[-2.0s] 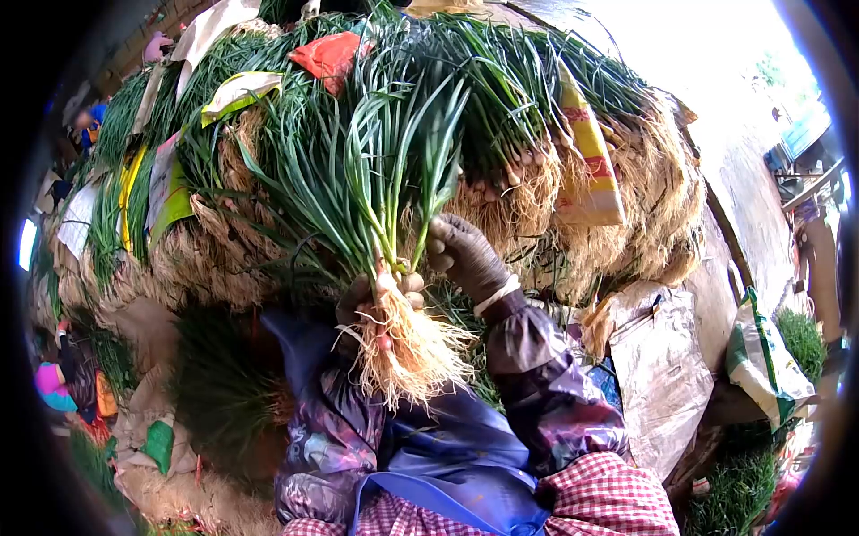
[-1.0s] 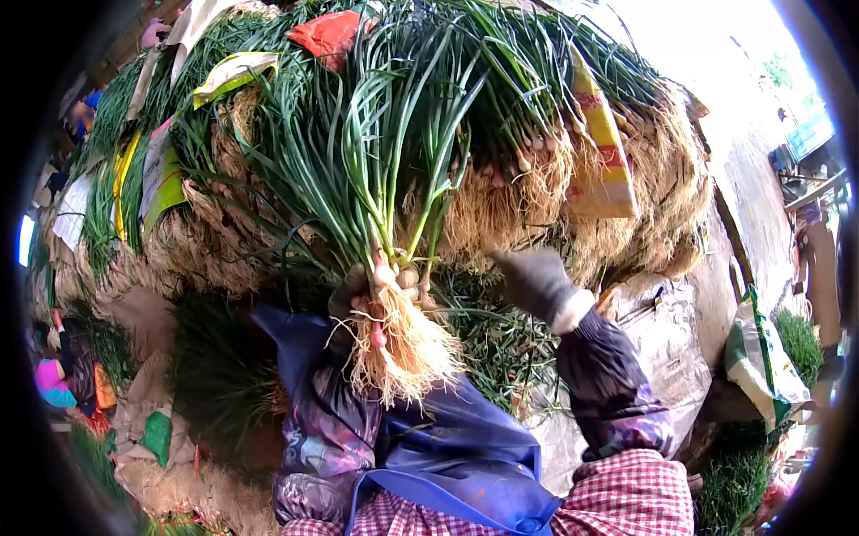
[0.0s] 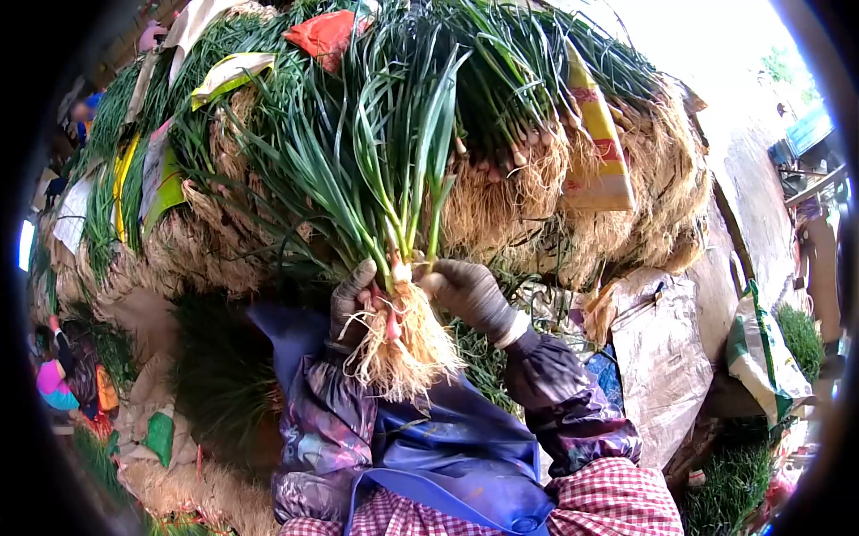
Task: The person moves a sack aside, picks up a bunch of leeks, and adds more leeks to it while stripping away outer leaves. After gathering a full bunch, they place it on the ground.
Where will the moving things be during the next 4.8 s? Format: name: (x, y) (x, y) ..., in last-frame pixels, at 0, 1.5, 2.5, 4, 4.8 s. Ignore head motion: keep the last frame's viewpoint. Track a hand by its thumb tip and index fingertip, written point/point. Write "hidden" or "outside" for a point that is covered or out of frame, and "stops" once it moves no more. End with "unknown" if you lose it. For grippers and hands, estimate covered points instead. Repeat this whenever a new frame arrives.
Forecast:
bunch of green leeks: (391, 244) (358, 233) (347, 246) (367, 234) (369, 238)
left hand: (369, 259)/(395, 257) (358, 300)/(375, 266) (350, 269)/(388, 263) (359, 271)/(391, 264) (360, 271)/(392, 268)
right hand: (430, 277)/(424, 269) (405, 171)/(410, 173) (483, 307)/(479, 294) (401, 199)/(413, 202) (445, 205)/(441, 206)

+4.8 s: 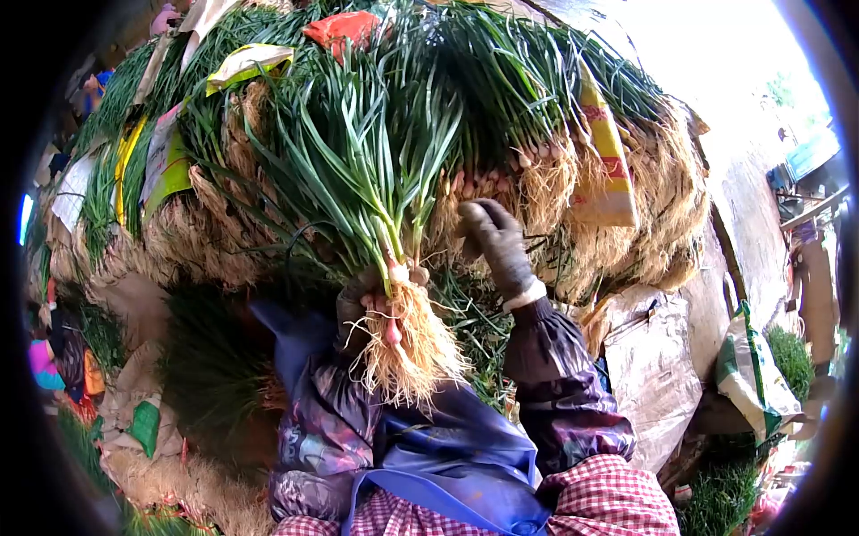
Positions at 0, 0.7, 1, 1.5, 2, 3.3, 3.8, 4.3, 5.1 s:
single leek with roots: hidden (501, 127) (481, 156) (416, 201) (407, 220) hidden hidden hidden hidden
single leek with roots: hidden hidden hidden hidden hidden (493, 156) (487, 153) (427, 212) hidden
left hand: (371, 270)/(403, 269) (375, 261)/(419, 247) (381, 260)/(420, 248) (380, 267)/(401, 265) (366, 280)/(388, 254) (363, 278)/(394, 254) (365, 276)/(399, 254) (370, 278)/(409, 251) (371, 272)/(404, 259)
right hand: (461, 211)/(456, 212) (515, 179)/(523, 185) (484, 219)/(502, 213) (442, 284)/(435, 246) (441, 224)/(448, 193) (459, 331)/(468, 330) (494, 208)/(504, 208) (458, 216)/(449, 220) (451, 284)/(444, 272)

